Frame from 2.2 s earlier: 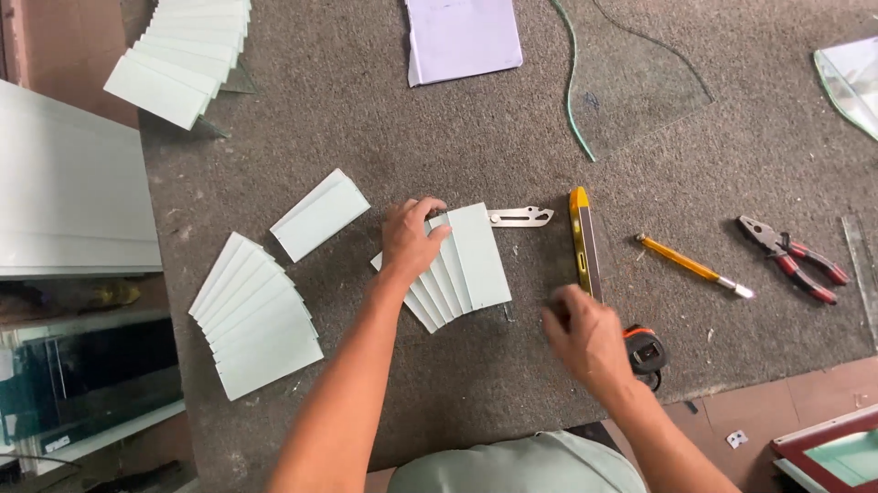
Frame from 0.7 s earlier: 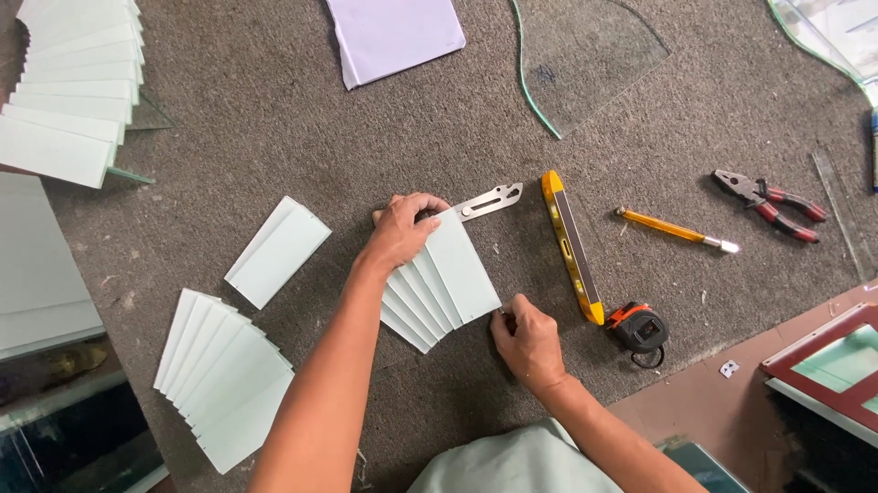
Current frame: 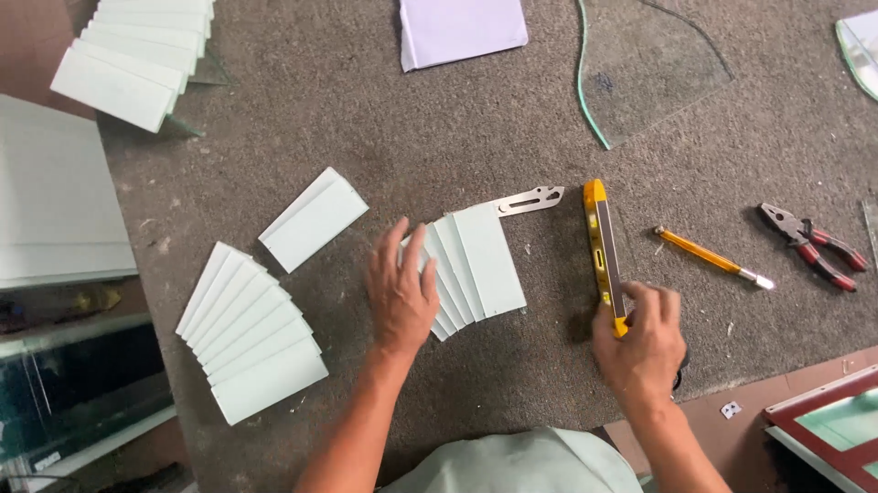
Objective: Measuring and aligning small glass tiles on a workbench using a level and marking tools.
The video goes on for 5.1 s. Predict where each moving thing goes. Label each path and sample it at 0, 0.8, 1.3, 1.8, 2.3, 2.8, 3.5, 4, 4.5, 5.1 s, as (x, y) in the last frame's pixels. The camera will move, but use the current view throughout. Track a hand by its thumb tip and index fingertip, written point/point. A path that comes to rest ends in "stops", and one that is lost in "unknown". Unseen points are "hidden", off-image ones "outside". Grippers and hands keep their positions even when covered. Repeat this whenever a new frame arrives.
yellow spirit level: (605, 257) (602, 260) (503, 266) (485, 268) stops
left hand: (427, 254)/(421, 224) (481, 333)/(461, 281) (398, 441)/(372, 409) (255, 477)/(216, 485) (197, 449)/(196, 450) (201, 438)/(212, 457) (186, 437)/(169, 439) unknown
right hand: (605, 306)/(623, 289) (598, 268)/(629, 264) (506, 281)/(522, 286) (483, 284)/(505, 281) (568, 358)/(577, 371) (574, 354)/(589, 364) (546, 376)/(563, 371) (477, 441)/(481, 442) (437, 430)/(478, 460) (429, 427)/(466, 454)

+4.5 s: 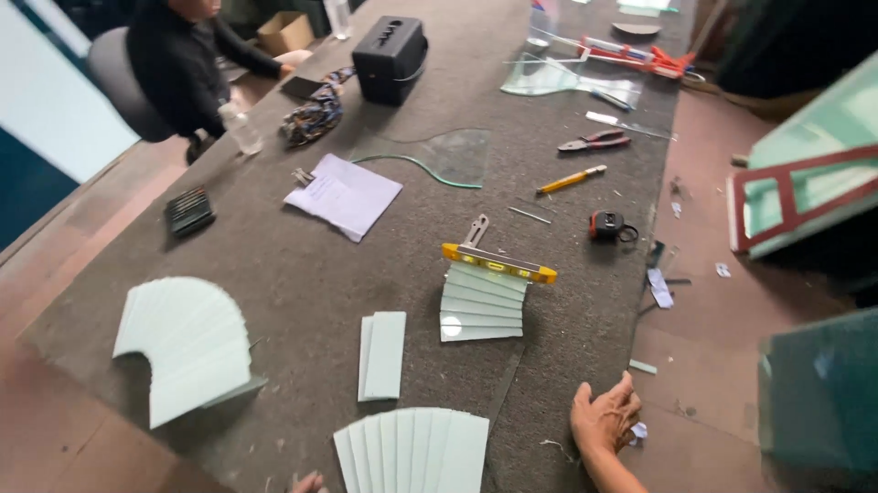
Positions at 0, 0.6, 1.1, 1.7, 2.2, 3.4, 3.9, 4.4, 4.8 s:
yellow spirit level: (498, 264) (498, 264) (494, 264) (498, 267) (503, 268) (512, 270) stops
right hand: (589, 389)/(631, 378) (582, 387)/(618, 376) (577, 382)/(609, 369) stops

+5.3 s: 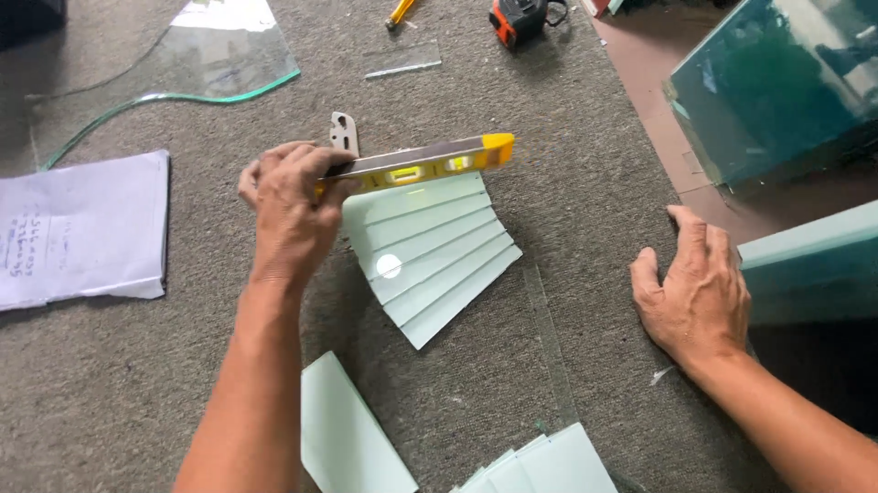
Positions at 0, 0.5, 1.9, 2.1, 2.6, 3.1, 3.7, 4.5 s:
yellow spirit level: (407, 167) (359, 185) stops
left hand: (362, 183)/(361, 166) (314, 215)/(280, 167) (343, 261)/(347, 260) (357, 258)/(358, 252) (374, 251)/(363, 246) (370, 252)/(362, 245) stops

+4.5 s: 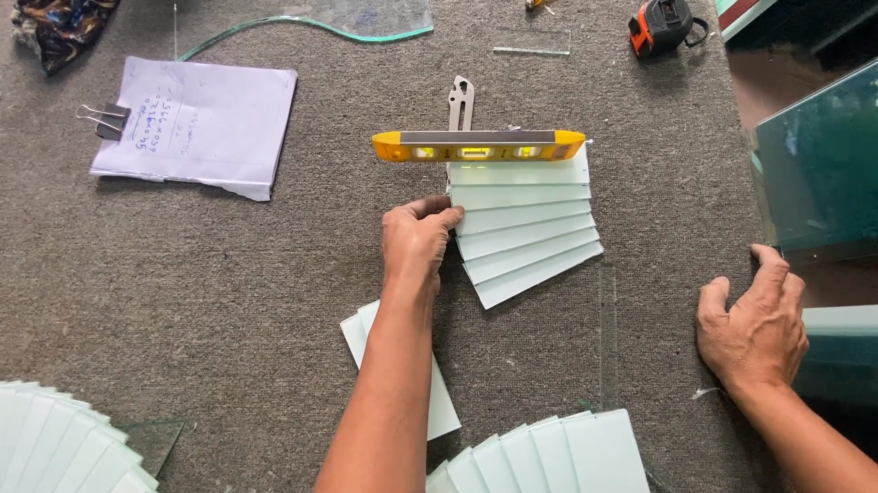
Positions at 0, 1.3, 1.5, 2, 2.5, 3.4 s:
left hand: (463, 212)/(453, 200) (443, 191)/(436, 202) (432, 184)/(446, 208) (421, 189)/(441, 211) (423, 205)/(440, 204) (426, 195)/(439, 193)

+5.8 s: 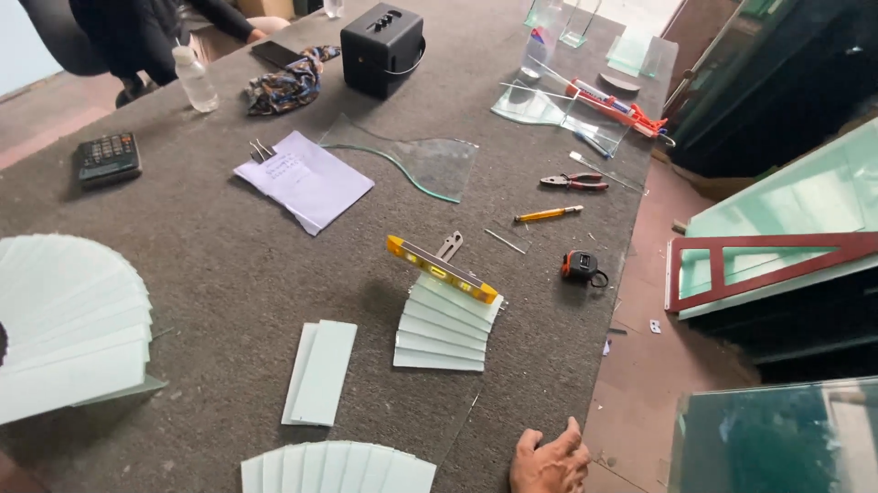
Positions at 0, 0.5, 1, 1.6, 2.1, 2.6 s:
left hand: (528, 441)/(562, 423) outside outside outside unknown
right hand: (532, 422)/(568, 411) (538, 429)/(575, 420) (531, 423)/(566, 414) (534, 423)/(572, 413) (542, 446)/(564, 411) outside

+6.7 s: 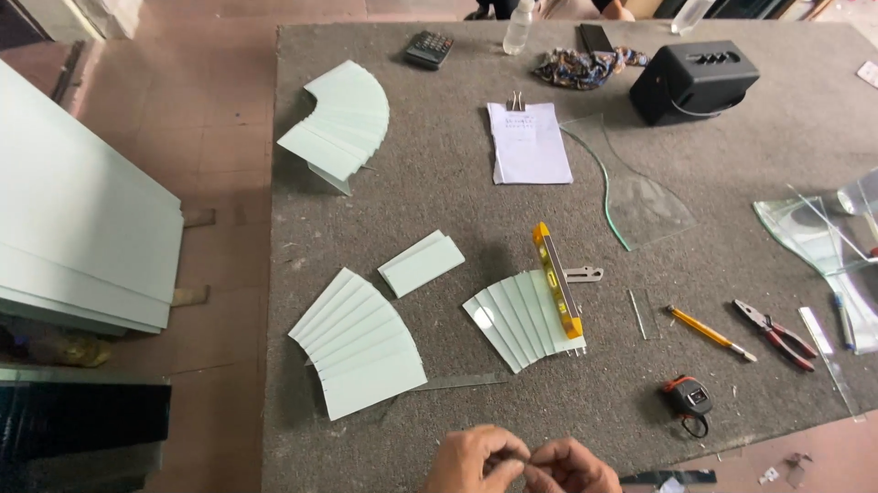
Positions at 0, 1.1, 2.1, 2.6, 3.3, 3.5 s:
left hand: (521, 464)/(529, 460) (498, 251)/(501, 255) (510, 247)/(522, 234) (523, 256)/(538, 238) (524, 262)/(548, 246) (526, 259)/(548, 247)

